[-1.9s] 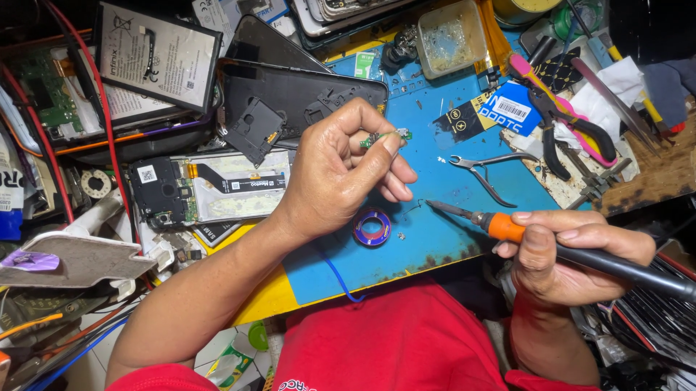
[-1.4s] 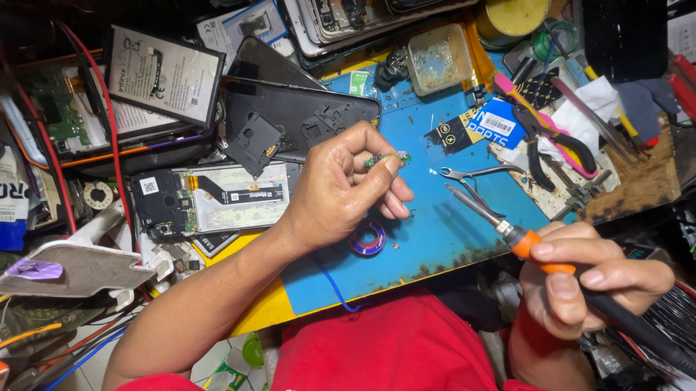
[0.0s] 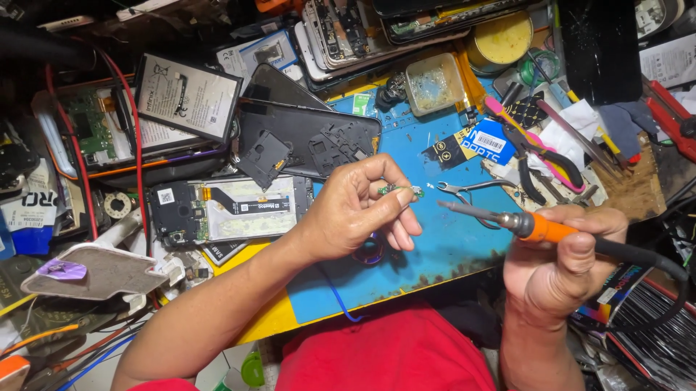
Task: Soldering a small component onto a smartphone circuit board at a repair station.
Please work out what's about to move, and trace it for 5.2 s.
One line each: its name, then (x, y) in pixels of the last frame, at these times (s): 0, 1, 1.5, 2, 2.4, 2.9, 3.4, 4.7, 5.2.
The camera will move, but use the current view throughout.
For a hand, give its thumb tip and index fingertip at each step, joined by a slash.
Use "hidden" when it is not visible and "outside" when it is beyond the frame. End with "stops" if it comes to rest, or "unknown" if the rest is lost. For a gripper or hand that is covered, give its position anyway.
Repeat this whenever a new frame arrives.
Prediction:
soldering iron with orange and black handle: (557, 232) (536, 233) (535, 236) (538, 241) (535, 240) (538, 241) (539, 241) (534, 229) (534, 233)
right hand: (579, 235)/(580, 225) (552, 230)/(560, 228) (550, 235)/(560, 229) (553, 243)/(571, 236) (548, 241)/(564, 235) (554, 246)/(572, 238) (553, 245)/(573, 238) (547, 228)/(559, 224) (549, 231)/(558, 226)

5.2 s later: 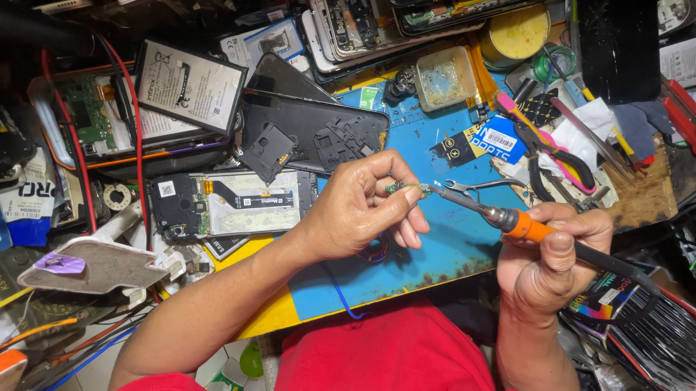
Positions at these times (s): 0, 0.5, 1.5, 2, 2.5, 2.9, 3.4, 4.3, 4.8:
soldering iron with orange and black handle: (544, 235) (544, 235) (562, 238) (582, 229) (585, 239) (535, 276) (529, 267) (525, 268) (609, 252)
small green circuit board: (408, 188) (408, 188) (402, 181) (397, 172) (395, 167) (399, 177) (406, 182) stops
left hand: (419, 192)/(411, 199) (418, 192)/(412, 199) (413, 185)/(406, 191) (409, 177)/(403, 184) (406, 173)/(401, 177) (409, 184)/(403, 190) (414, 189)/(408, 195) (415, 191)/(407, 195) (411, 187)/(408, 183)
right hand: (559, 233)/(568, 228) (561, 234)/(569, 228) (584, 246)/(594, 236) (628, 255)/(615, 215) (611, 245)/(601, 236) (550, 285)/(572, 286) (534, 279)/(572, 277) (529, 277)/(564, 277) (628, 262)/(669, 264)

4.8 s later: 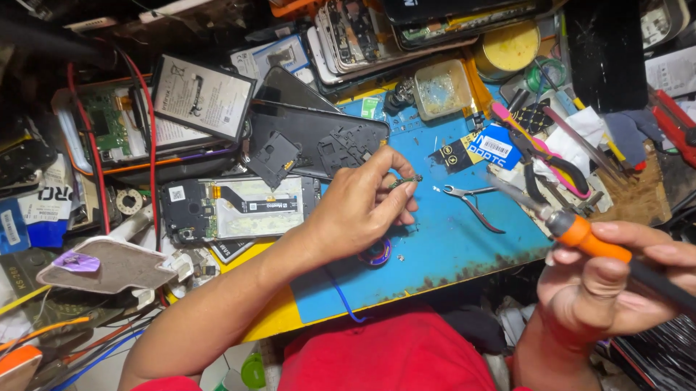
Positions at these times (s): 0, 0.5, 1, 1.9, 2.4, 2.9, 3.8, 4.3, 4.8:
soldering iron with orange and black handle: (598, 247) (588, 256) (547, 254) (554, 263) (557, 264) (560, 263) (491, 249) (488, 248) (530, 255)
left hand: (409, 187)/(407, 184) (420, 187)/(418, 188) (411, 186)/(413, 186) (403, 282)/(393, 242) (407, 229)/(419, 228) (402, 243)/(395, 242) (382, 252)/(400, 233) (383, 252)/(399, 234) (389, 212)/(392, 195)
right hand: (615, 255)/(655, 258) (609, 259)/(642, 265) (542, 260)/(590, 257) (570, 265)/(590, 263) (572, 267)/(597, 267) (578, 264)/(600, 270) (491, 240)/(508, 243) (488, 236)/(508, 241) (540, 260)/(565, 260)

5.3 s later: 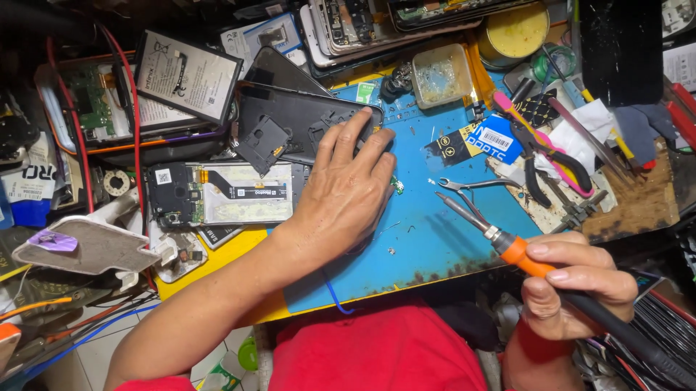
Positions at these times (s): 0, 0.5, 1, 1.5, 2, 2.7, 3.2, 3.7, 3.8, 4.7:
soldering iron with orange and black handle: (533, 264) (538, 248) (533, 246) (516, 239) (519, 235) (527, 239) (522, 241) (509, 260) (509, 258) (513, 244)
left hand: (386, 181)/(382, 164) (378, 177)/(386, 186) (393, 195)/(393, 170) (396, 204)/(396, 172) (394, 204)/(400, 174) (396, 202)/(398, 175) (396, 200)/(399, 173) (392, 194)/(390, 182) (391, 193)/(389, 185) (391, 193)/(386, 191)
right hand: (536, 277)/(563, 278) (549, 255)/(573, 254) (549, 254)/(572, 247) (530, 242)/(552, 234) (537, 238)/(554, 231) (548, 245)/(565, 234) (538, 246)/(558, 238) (518, 277)/(544, 276) (518, 273)/(543, 274) (519, 252)/(546, 246)

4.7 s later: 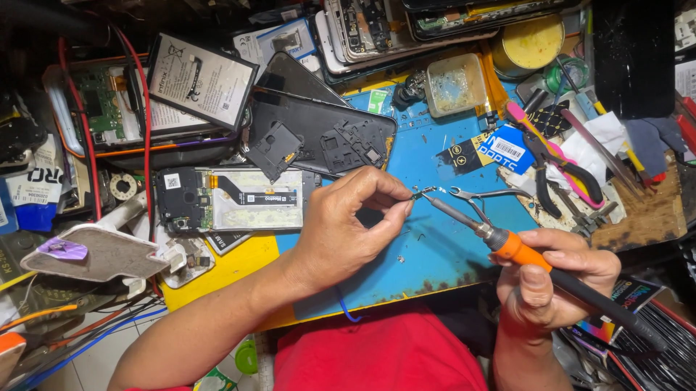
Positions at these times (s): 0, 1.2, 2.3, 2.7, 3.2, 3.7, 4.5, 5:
soldering iron with orange and black handle: (526, 256) (525, 257) (549, 245) (550, 258) (545, 249) (510, 262) (518, 258) (498, 248)
small green circuit board: (423, 193) (423, 193) (408, 195) (408, 209) stops
left hand: (406, 204)/(402, 202) (411, 207)/(405, 201) (404, 195)/(400, 181) (402, 197)/(409, 195) (409, 201)/(415, 191) (398, 217)/(393, 211) (395, 222)/(383, 213) (398, 219)/(386, 212)
right hand: (534, 265)/(559, 258) (535, 269)/(558, 261) (541, 255)/(580, 250) (570, 260)/(583, 253) (563, 250)/(581, 247) (518, 272)/(546, 269) (529, 265)/(564, 256) (511, 243)/(545, 247)

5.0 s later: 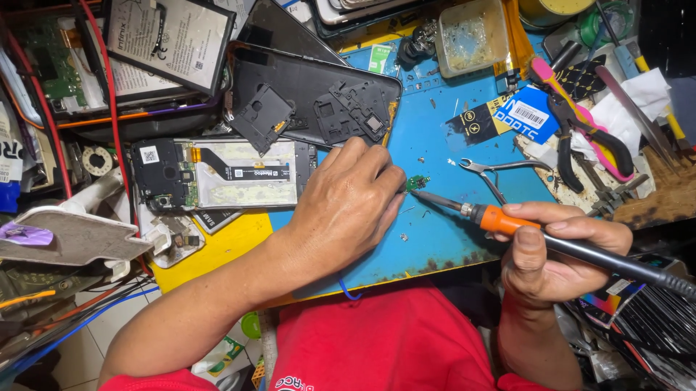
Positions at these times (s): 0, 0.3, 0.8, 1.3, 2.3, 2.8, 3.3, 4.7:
soldering iron with orange and black handle: (513, 227) (508, 225) (507, 225) (514, 231) hidden hidden (669, 275) (521, 228)
left hand: (402, 195)/(389, 187) (402, 195)/(389, 187) (400, 195)/(387, 187) (400, 195)/(387, 187) (365, 228)/(384, 205) (379, 234)/(380, 224) (391, 214)/(391, 218) (403, 215)/(396, 216)

